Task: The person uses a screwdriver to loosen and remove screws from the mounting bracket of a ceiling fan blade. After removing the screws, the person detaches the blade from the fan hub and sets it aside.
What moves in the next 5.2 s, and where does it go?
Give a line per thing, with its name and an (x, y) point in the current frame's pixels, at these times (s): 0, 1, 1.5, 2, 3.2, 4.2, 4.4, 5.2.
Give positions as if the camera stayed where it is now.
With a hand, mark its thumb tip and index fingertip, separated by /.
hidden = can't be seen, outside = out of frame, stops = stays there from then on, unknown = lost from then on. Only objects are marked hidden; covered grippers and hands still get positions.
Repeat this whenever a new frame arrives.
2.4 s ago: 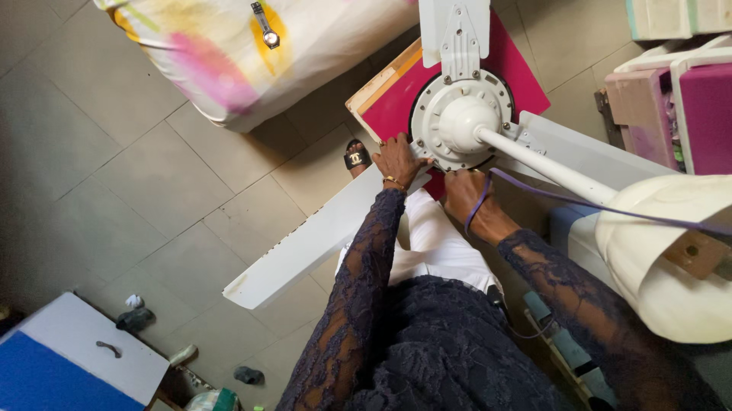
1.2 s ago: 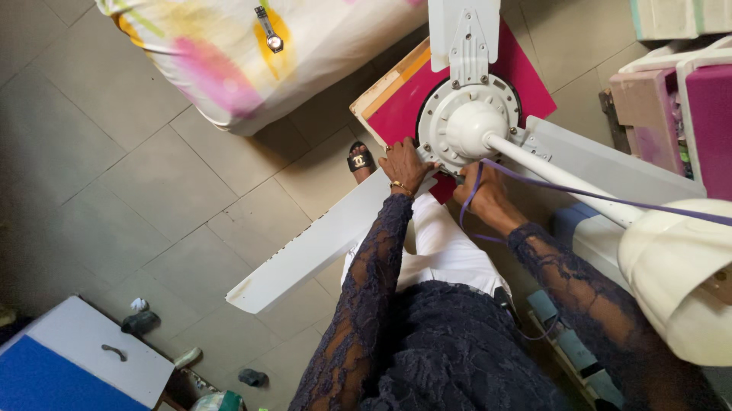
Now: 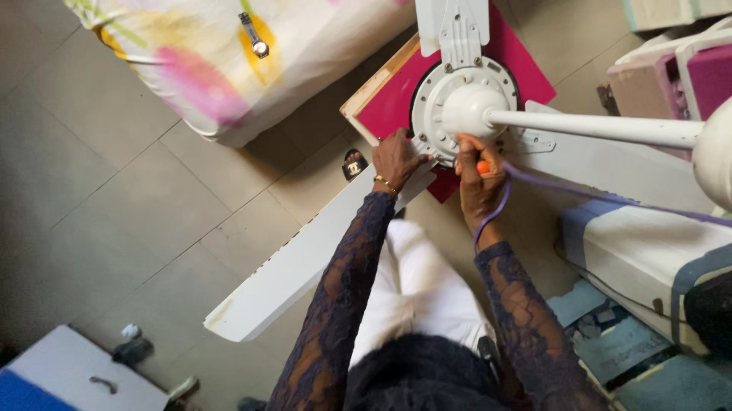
screwdriver with orange and black handle: (469, 167) (448, 183) (459, 185) (448, 177) (447, 179) (460, 180) (456, 182) (457, 199)
left hand: (433, 158)/(407, 135) (429, 175)/(401, 154) (425, 178)/(396, 134) (427, 178)/(418, 157) (427, 179)/(423, 166) (430, 181)/(410, 129) (430, 175)/(397, 118) (435, 166)/(428, 126)
right hand: (466, 142)/(457, 139) (443, 161)/(434, 157) (483, 165)/(491, 158) (490, 157)/(471, 161) (456, 170)/(450, 169) (467, 193)/(469, 171) (462, 197)/(465, 176) (458, 210)/(464, 195)

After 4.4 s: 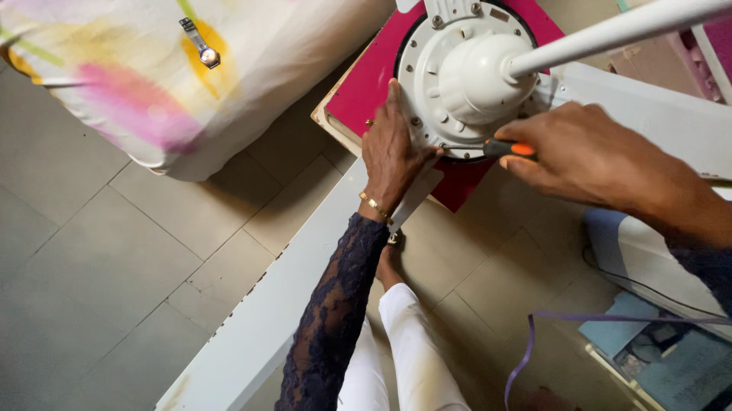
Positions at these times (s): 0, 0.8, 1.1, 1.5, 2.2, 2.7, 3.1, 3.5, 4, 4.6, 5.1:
screwdriver with orange and black handle: (492, 148) (495, 174) (494, 170) (490, 164) (490, 159) (495, 173) (491, 168) (487, 164) (486, 161) (490, 171) (481, 161)
left hand: (445, 155)/(388, 74) (448, 146)/(429, 100) (450, 151)/(433, 118) (444, 145)/(433, 124) (445, 147)/(433, 131) (448, 152)/(433, 128) (447, 152)/(429, 130) (447, 150)/(432, 127) (447, 149)/(431, 129) (445, 147)/(430, 132) (439, 147)/(423, 133)
right hand: (506, 166)/(503, 137) (502, 189)/(504, 169) (497, 183)/(508, 177) (503, 181)/(502, 167) (507, 178)/(519, 168) (498, 178)/(516, 184) (499, 183)/(518, 187) (502, 176)/(521, 180) (508, 188)/(506, 174) (497, 193)/(498, 179) (498, 176)/(498, 176)

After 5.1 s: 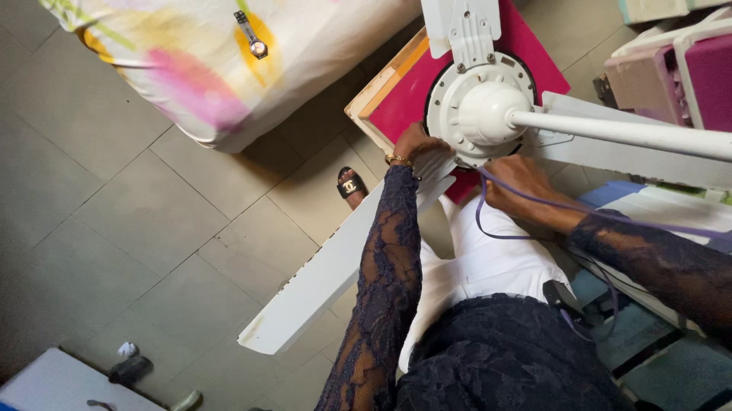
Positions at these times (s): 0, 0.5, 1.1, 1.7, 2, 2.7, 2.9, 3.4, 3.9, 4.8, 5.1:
screwdriver with orange and black handle: (482, 171) (477, 169) (486, 168) (474, 168) (467, 166) (506, 174) (495, 174) (514, 172) (525, 180) (506, 179) (500, 179)
left hand: (447, 148)/(434, 133) (449, 150)/(438, 129) (452, 150)/(436, 131) (451, 148)/(439, 134) (453, 148)/(439, 131) (458, 170)/(426, 126) (460, 167)/(427, 127) (461, 165)/(425, 138) (463, 165)/(428, 138) (463, 168)/(426, 117) (463, 168)/(428, 117)
right hand: (492, 184)/(492, 183) (488, 188)/(492, 175) (489, 177)/(501, 175) (485, 186)/(490, 183) (477, 186)/(480, 178) (506, 177)/(514, 165) (496, 181)/(496, 165) (523, 186)/(521, 159) (532, 191)/(534, 170) (508, 190)/(510, 172) (506, 194)/(507, 183)

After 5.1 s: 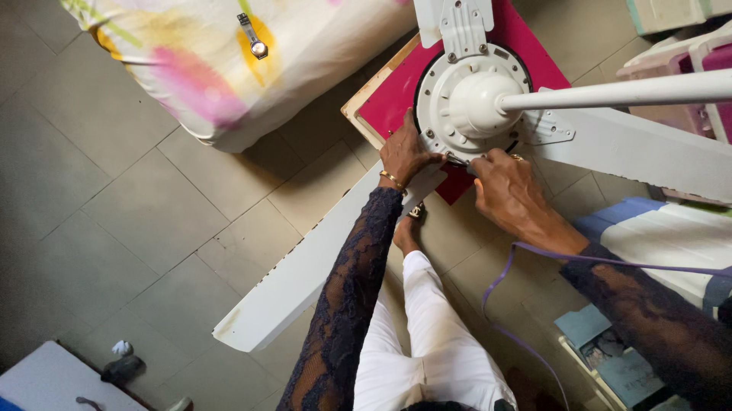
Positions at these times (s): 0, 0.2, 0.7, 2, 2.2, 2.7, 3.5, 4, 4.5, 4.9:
screwdriver with orange and black handle: (470, 166) (466, 167) (459, 167) (450, 164) (448, 165) (450, 162) (444, 166) (450, 164) (456, 168) (448, 167)
left hand: (444, 162)/(409, 108) (444, 161)/(409, 109) (443, 158)/(411, 111) (437, 160)/(407, 138) stops
right hand: (476, 182)/(478, 170) (484, 189)/(476, 174) (478, 201)/(471, 179) (461, 187)/(467, 178) (463, 185)/(462, 164) (468, 174)/(467, 166) (462, 185)/(466, 178) (457, 185)/(463, 170) (463, 178)/(469, 175) (458, 178)/(471, 176)

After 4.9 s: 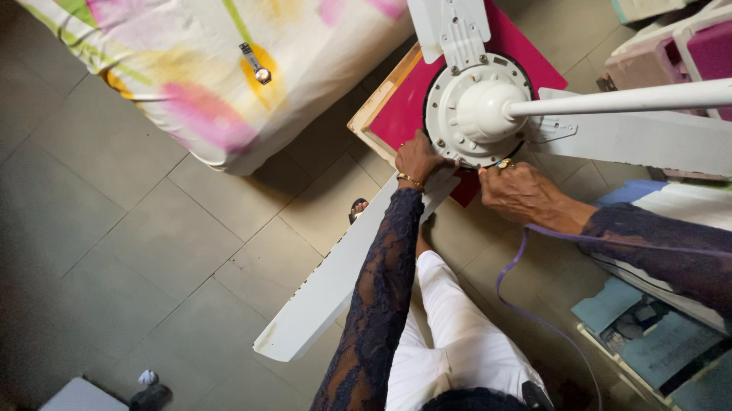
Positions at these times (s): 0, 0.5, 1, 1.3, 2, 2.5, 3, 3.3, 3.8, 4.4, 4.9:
screwdriver with orange and black handle: (478, 170) (491, 167) (487, 167) (491, 164) (481, 168) (489, 165) (483, 167) (490, 165) (523, 173) (532, 195) (518, 189)
left hand: (456, 164)/(422, 144) (460, 163)/(424, 142) (458, 163)/(423, 144) (458, 164)/(424, 145) (458, 163)/(423, 143) (458, 162)/(424, 143) (457, 162)/(422, 144) (458, 160)/(423, 139) (463, 161)/(460, 141) (463, 164)/(463, 162) (471, 162)/(472, 158)
right hand: (489, 180)/(501, 176) (493, 182)/(498, 165) (501, 180)/(503, 173) (516, 170)/(507, 163) (498, 187)/(500, 181) (491, 177)/(493, 158) (502, 179)/(506, 175) (523, 175)/(518, 170) (528, 182)/(538, 163) (528, 199)/(544, 188) (511, 171)/(530, 178)

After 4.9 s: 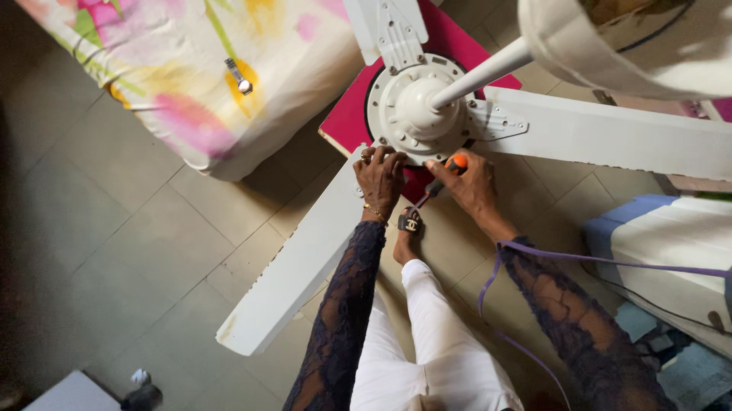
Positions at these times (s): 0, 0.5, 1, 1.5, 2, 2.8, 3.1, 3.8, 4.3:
screwdriver with orange and black handle: (439, 184) (443, 158) (437, 159) (416, 162) (410, 155) (414, 157) (409, 151) stops
left hand: (403, 160)/(404, 156) (397, 158)/(370, 130) (405, 156)/(377, 132) (408, 158)/(380, 137) (409, 155)/(381, 135) (409, 158)/(379, 140) stops
right hand: (429, 166)/(453, 173) (437, 160)/(450, 148) (435, 165)/(449, 152) (423, 172)/(420, 165) (443, 163)/(416, 148) (438, 165)/(436, 164) (409, 168)/(409, 139) (426, 169)/(417, 160) (435, 166)/(413, 157)

